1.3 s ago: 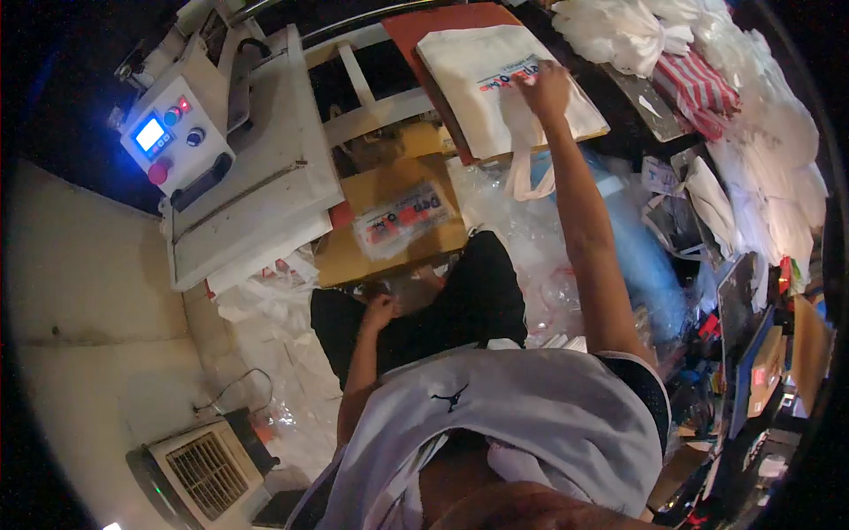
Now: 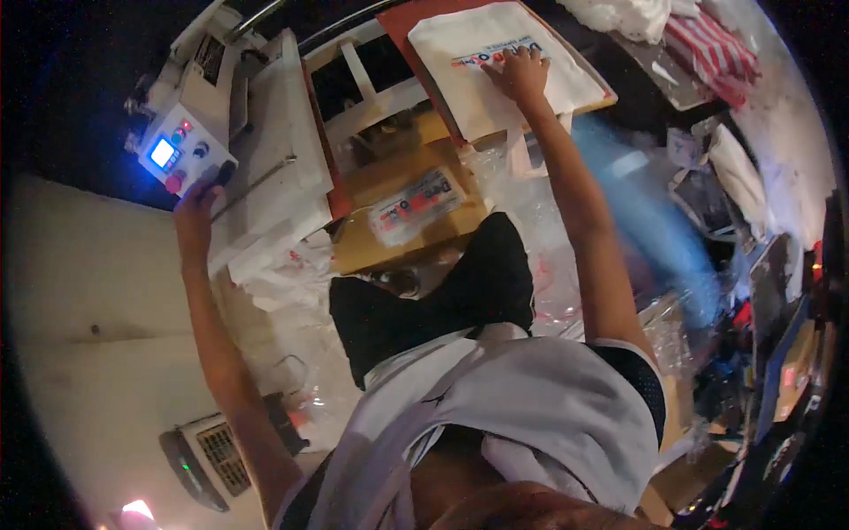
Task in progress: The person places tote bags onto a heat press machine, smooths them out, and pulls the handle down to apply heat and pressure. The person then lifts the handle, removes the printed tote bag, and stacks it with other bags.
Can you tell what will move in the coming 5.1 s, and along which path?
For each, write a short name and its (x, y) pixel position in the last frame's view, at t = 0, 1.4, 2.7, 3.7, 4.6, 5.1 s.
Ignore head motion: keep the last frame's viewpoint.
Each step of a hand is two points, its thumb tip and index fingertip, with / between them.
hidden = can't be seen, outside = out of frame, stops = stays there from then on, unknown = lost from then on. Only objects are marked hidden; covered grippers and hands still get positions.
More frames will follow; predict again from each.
heat press head with control box: (232, 148) (430, 40) (456, 24) (383, 70) stops
white tote bag: hidden hidden hidden (595, 372) (424, 231) (272, 194)
clear logo transfer film: hidden (250, 193) (273, 182) hidden hidden hidden
left hand: (216, 189)/(210, 180) (248, 229)/(249, 224) (296, 168)/(286, 166) (529, 247)/(527, 244) (270, 180)/(297, 150) (238, 226)/(235, 228)
right hand: (483, 67)/(506, 53) (460, 50)/(472, 37) (528, 16)/(522, 8) (575, 365)/(578, 373) (541, 335)/(506, 285) (323, 176)/(324, 167)

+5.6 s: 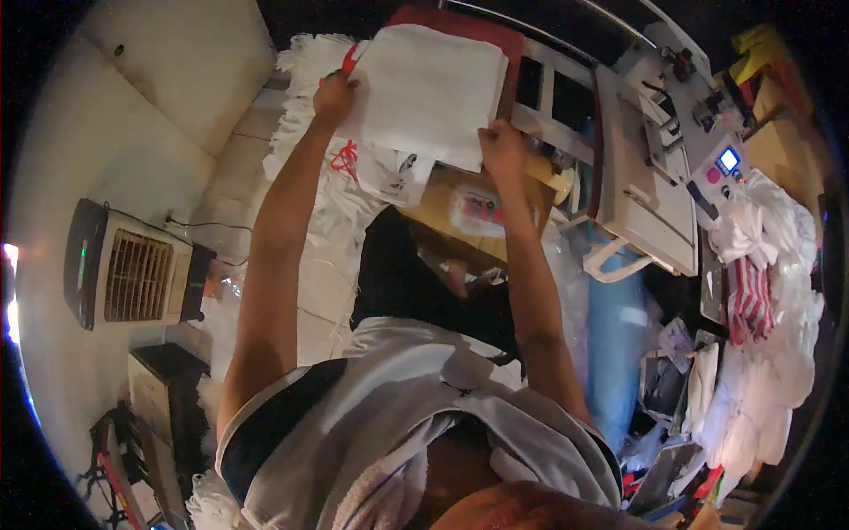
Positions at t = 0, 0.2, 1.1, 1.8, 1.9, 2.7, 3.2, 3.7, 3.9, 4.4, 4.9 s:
heat press head with control box: (666, 162) (666, 162) (666, 162) (666, 162) (666, 162) (666, 162) (666, 162) (662, 166) (663, 166) (632, 149) (547, 98)
clear logo transfer film: hidden (487, 209) (494, 219) (489, 41) (459, 46) (434, 85) (433, 83) (433, 83) (433, 83) (433, 83) hidden
left hand: (358, 80)/(345, 74) (383, 85)/(361, 70) (423, 121)/(411, 92) (428, 121)/(414, 91) (430, 119)/(414, 89) (441, 111)/(438, 90) (439, 108)/(437, 86) (439, 105)/(435, 81) (473, 102)/(468, 79) (642, 171)/(650, 149) (558, 100)/(555, 81)
right hand: (480, 130)/(493, 129) (508, 144)/(514, 148) (531, 239)/(539, 238) (480, 51)/(483, 32) (462, 63)/(465, 51) (606, 123)/(616, 119) (689, 192)/(700, 190) (690, 192)/(695, 185) (678, 181)/(687, 179) (674, 209)/(673, 202) (649, 243)/(645, 241)

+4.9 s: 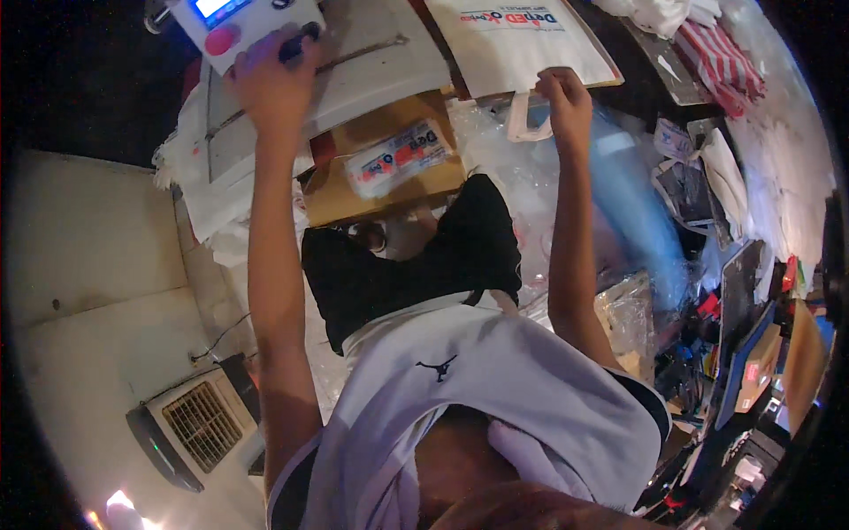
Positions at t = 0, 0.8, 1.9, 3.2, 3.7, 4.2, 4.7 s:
heat press head with control box: (292, 56) (217, 100) (212, 100) (222, 107) stops
white tote bag: hidden hidden (554, 322) (579, 318) (694, 191) (512, 27) (515, 26)
clear logo transfer film: (511, 19) (521, 19) (610, 226) hidden hidden hidden hidden
left hand: (307, 43)/(289, 32) (460, 89)/(451, 69) (196, 100)/(194, 97) (459, 211)/(463, 214) (587, 127)/(591, 130) (462, 25)/(449, 28) (465, 44)/(445, 36)
right hand: (546, 76)/(542, 76) (468, 28)/(477, 23) (603, 263)/(598, 265) (611, 304)/(612, 301) (706, 260)/(706, 229) (559, 69)/(559, 72) (558, 74)/(564, 81)

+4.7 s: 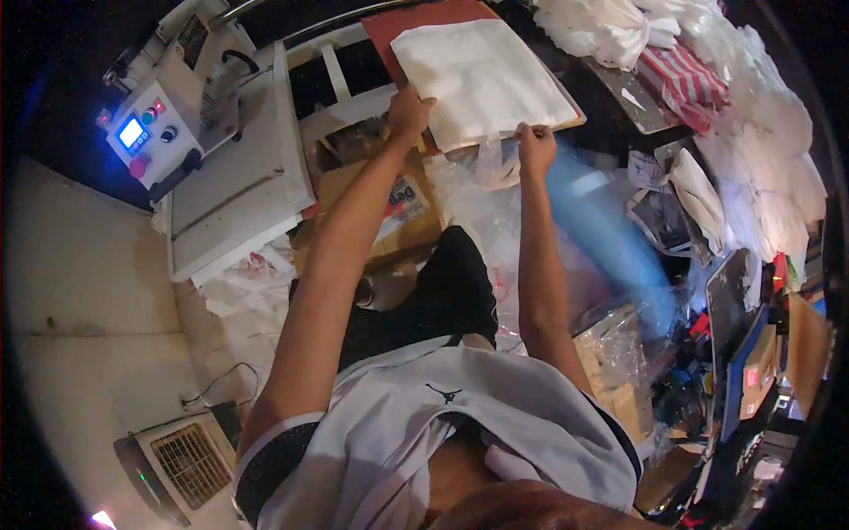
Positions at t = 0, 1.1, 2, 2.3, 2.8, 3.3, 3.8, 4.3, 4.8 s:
clear logo transfer film: hidden hidden hidden hidden hidden (383, 214) (368, 222) (395, 81) (487, 68)
left hand: (434, 102)/(416, 95) (481, 148)/(482, 121) (481, 148)/(484, 121) (478, 150)/(485, 121) (483, 158)/(481, 118) (351, 229)/(334, 226) (335, 243)/(336, 245) (345, 278)/(347, 277) (356, 280)/(358, 282)
right hand: (521, 123)/(528, 129) (572, 100)/(582, 102) (554, 147)/(565, 146) (568, 101)/(579, 104) (573, 110)/(586, 107) (505, 218)/(501, 222) (382, 239)/(380, 241) (442, 70)/(439, 64) (495, 70)/(512, 76)

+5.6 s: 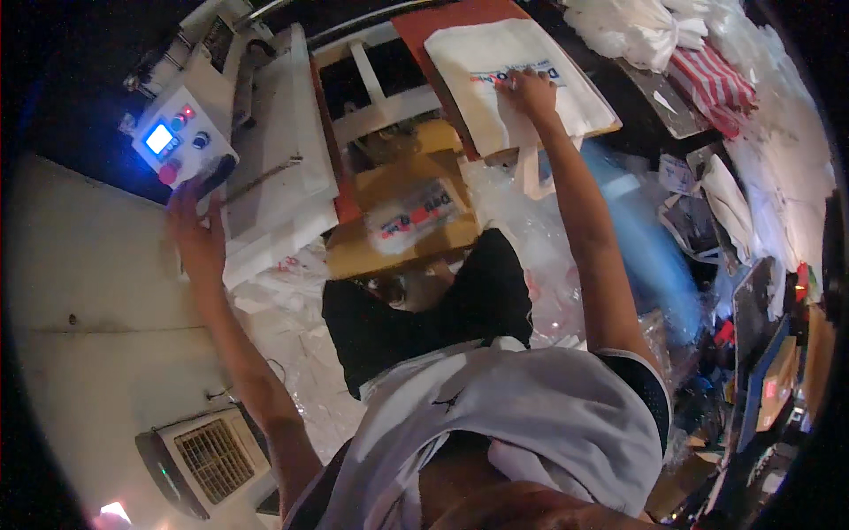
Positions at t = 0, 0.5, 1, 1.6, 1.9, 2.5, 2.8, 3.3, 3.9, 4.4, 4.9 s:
heat press head with control box: (245, 146) (237, 139) (249, 145) (390, 68) (449, 52) (474, 48) (473, 55) (418, 87) stops
white tote bag: hidden hidden hidden hidden hidden hidden hidden hidden (587, 377) (629, 276) (366, 231)
clear logo transfer film: hidden hidden hidden (235, 225) (256, 186) (266, 173) (263, 179) (522, 228) hidden hidden hidden
left hand: (213, 196)/(200, 184) (216, 180)/(208, 167) (248, 173)/(236, 158) (268, 238)/(269, 229) (214, 224)/(212, 221) (231, 209)/(223, 212) (237, 192)/(235, 192) (520, 255)/(518, 249) (530, 286)/(530, 285) (542, 282)/(542, 310) (266, 229)/(283, 220)
right hand: (497, 87)/(511, 75) (495, 80)/(505, 66) (510, 226)/(509, 216) (418, 82)/(427, 63) (487, 55)/(496, 42) (532, 43)/(534, 32) (546, 41)/(544, 31) (564, 86)/(576, 69) (565, 378)/(571, 386) (625, 302)/(619, 294) (562, 186)/(539, 186)

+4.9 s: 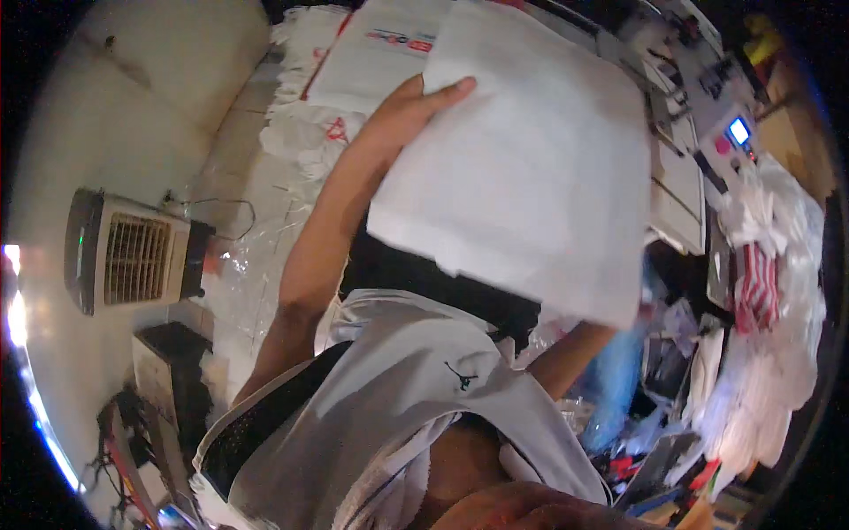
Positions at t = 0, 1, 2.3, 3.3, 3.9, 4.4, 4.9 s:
white tote bag: (520, 166) (411, 68) (418, 64) stops
clear logo transfer film: (492, 185) (492, 185) (498, 185) (428, 16) (415, 47) (423, 52) (428, 52)
left hand: (477, 86)/(469, 94) (400, 129)/(418, 84) (383, 124)/(408, 79) (359, 13)/(364, 12) (369, 28)/(341, 36) (383, 40)/(348, 36) (415, 62)/(411, 41)
right hand: (651, 259)/(633, 246) (474, 105)/(489, 106) (546, 203)/(544, 206) (484, 41)/(488, 39) (508, 71)/(514, 74) (576, 130)/(580, 122) (706, 164)/(713, 165)

